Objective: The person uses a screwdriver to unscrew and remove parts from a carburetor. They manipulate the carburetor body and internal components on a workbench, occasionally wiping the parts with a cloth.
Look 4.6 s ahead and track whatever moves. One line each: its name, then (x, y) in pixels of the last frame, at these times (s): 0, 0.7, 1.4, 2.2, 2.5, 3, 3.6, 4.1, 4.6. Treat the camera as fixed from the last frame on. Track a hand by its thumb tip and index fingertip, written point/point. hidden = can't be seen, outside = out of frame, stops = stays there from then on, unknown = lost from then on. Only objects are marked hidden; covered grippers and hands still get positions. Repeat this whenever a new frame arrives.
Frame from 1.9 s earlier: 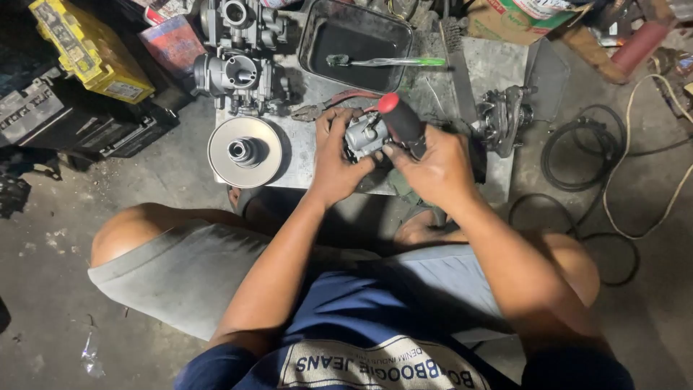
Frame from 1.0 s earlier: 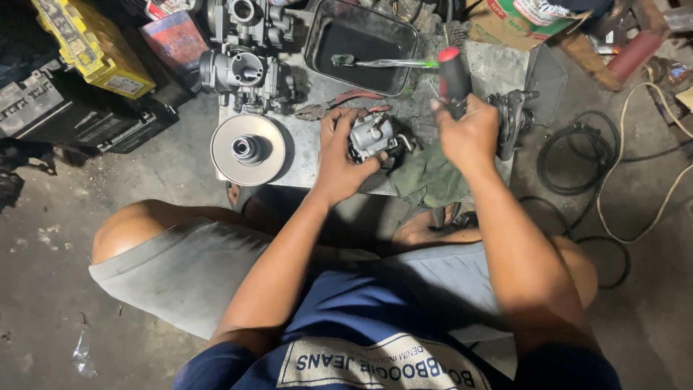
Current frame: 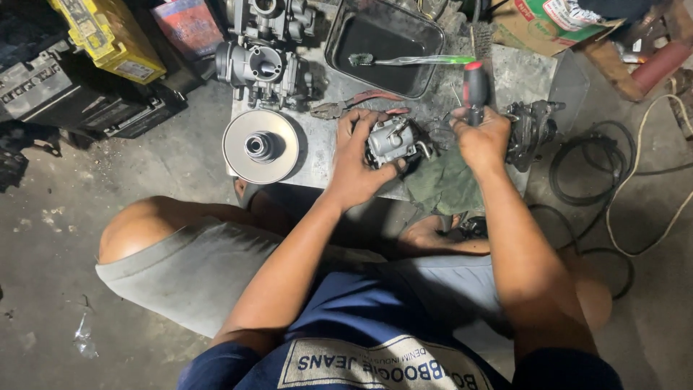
black and red screwdriver: (474, 92) (452, 100) (458, 101) (454, 104) (453, 103) (452, 104) (452, 103) (464, 101) (440, 138)
right hand: (452, 121)/(455, 114) (437, 124)/(446, 124) (449, 130)/(454, 125) (442, 130)/(446, 124) (441, 129)/(447, 122) (440, 130)/(446, 122) (443, 129)/(445, 122) (451, 122)/(454, 124) (434, 154)/(435, 155)

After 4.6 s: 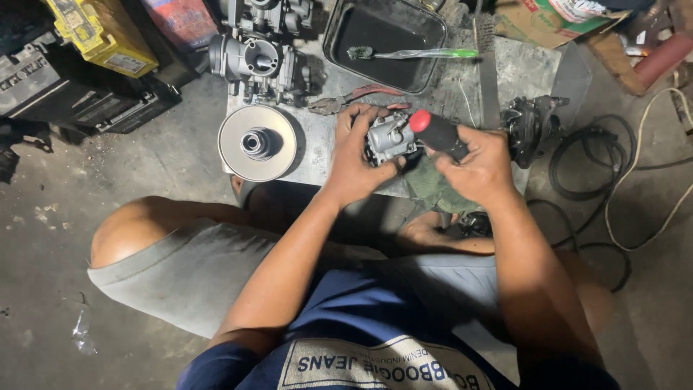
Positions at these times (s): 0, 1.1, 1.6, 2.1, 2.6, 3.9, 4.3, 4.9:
black and red screwdriver: (442, 135) (409, 145) (532, 82) (506, 98) (510, 90) (460, 141) (467, 157) (481, 155)
left hand: (403, 165)/(384, 115) (401, 167)/(382, 116) (401, 167)/(383, 118) (402, 165)/(383, 116) (401, 166)/(383, 117) (400, 166)/(388, 108) (388, 178)/(393, 114) (402, 181)/(402, 106)
right hand: (435, 152)/(436, 153) (420, 158)/(425, 149) (489, 128)/(489, 97) (461, 138)/(463, 112) (462, 129)/(469, 103) (433, 161)/(506, 123) (458, 165)/(482, 124) (454, 151)/(488, 122)

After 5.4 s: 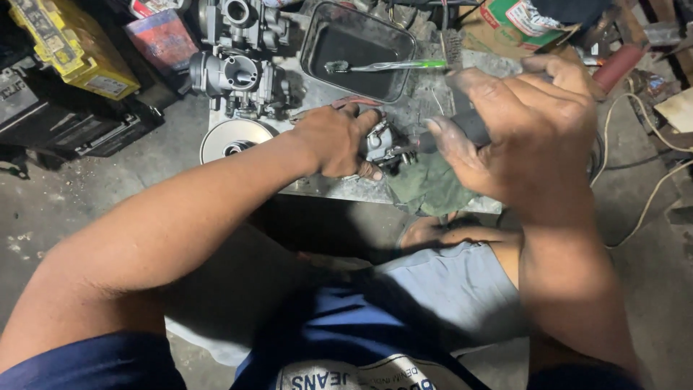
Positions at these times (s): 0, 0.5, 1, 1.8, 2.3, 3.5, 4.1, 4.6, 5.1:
black and red screwdriver: (457, 131) (457, 128) (444, 121) (448, 109) (432, 106) (443, 111) (445, 114) (440, 112) (444, 104)
left hand: (375, 172)/(381, 110) (383, 176)/(380, 109) (385, 178)/(379, 109) (350, 153)/(382, 108) (351, 158)/(384, 108) (371, 172)/(385, 109) (381, 186)/(387, 108) stops
right hand: (431, 121)/(455, 78) (433, 129)/(452, 89) (450, 129)/(444, 82) (438, 106)/(446, 76) (441, 105)/(426, 63) (447, 125)/(432, 65) (444, 131)/(439, 79) (439, 130)/(435, 69) (428, 114)/(437, 61)

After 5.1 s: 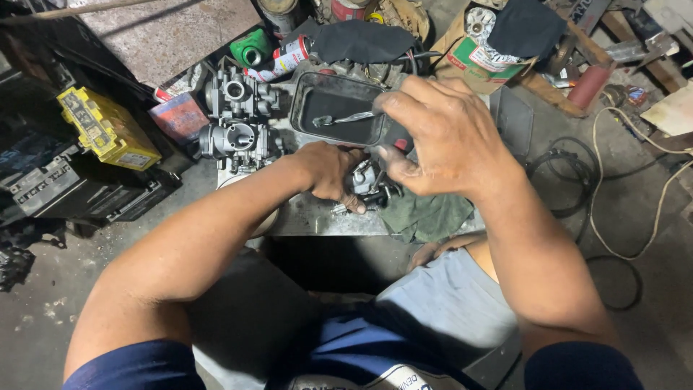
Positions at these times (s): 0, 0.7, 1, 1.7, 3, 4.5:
black and red screwdriver: (397, 142) (404, 146) (413, 149) (401, 155) (401, 155) (390, 157)
right hand: (387, 151)/(385, 110) (409, 163)/(410, 125) (386, 162)/(406, 134) (375, 161)/(386, 138) (372, 161)/(375, 124) (393, 164)/(363, 120)

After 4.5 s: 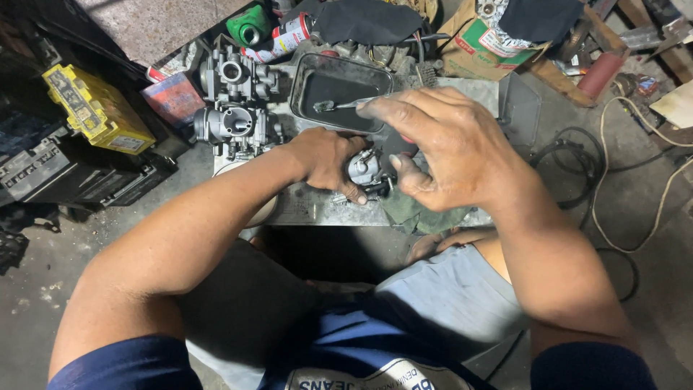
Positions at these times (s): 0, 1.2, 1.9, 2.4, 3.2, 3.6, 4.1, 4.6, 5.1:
right hand: (399, 156)/(369, 108) (409, 159)/(375, 110) (406, 162)/(393, 113) (375, 150)/(400, 123) (370, 154)/(394, 119) (394, 159)/(378, 115) (369, 158)/(397, 113) (382, 145)/(398, 123) (411, 163)/(397, 117)

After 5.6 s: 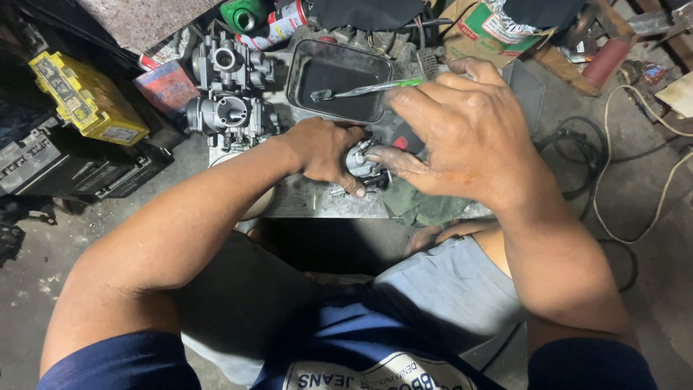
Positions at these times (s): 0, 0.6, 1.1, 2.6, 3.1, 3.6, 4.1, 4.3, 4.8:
right hand: (368, 155)/(402, 109) (368, 155)/(404, 126) (405, 151)/(397, 114) (407, 156)/(389, 102) (378, 146)/(406, 115) (408, 159)/(393, 113) (385, 151)/(405, 113) (404, 161)/(392, 108) (383, 155)/(419, 131)

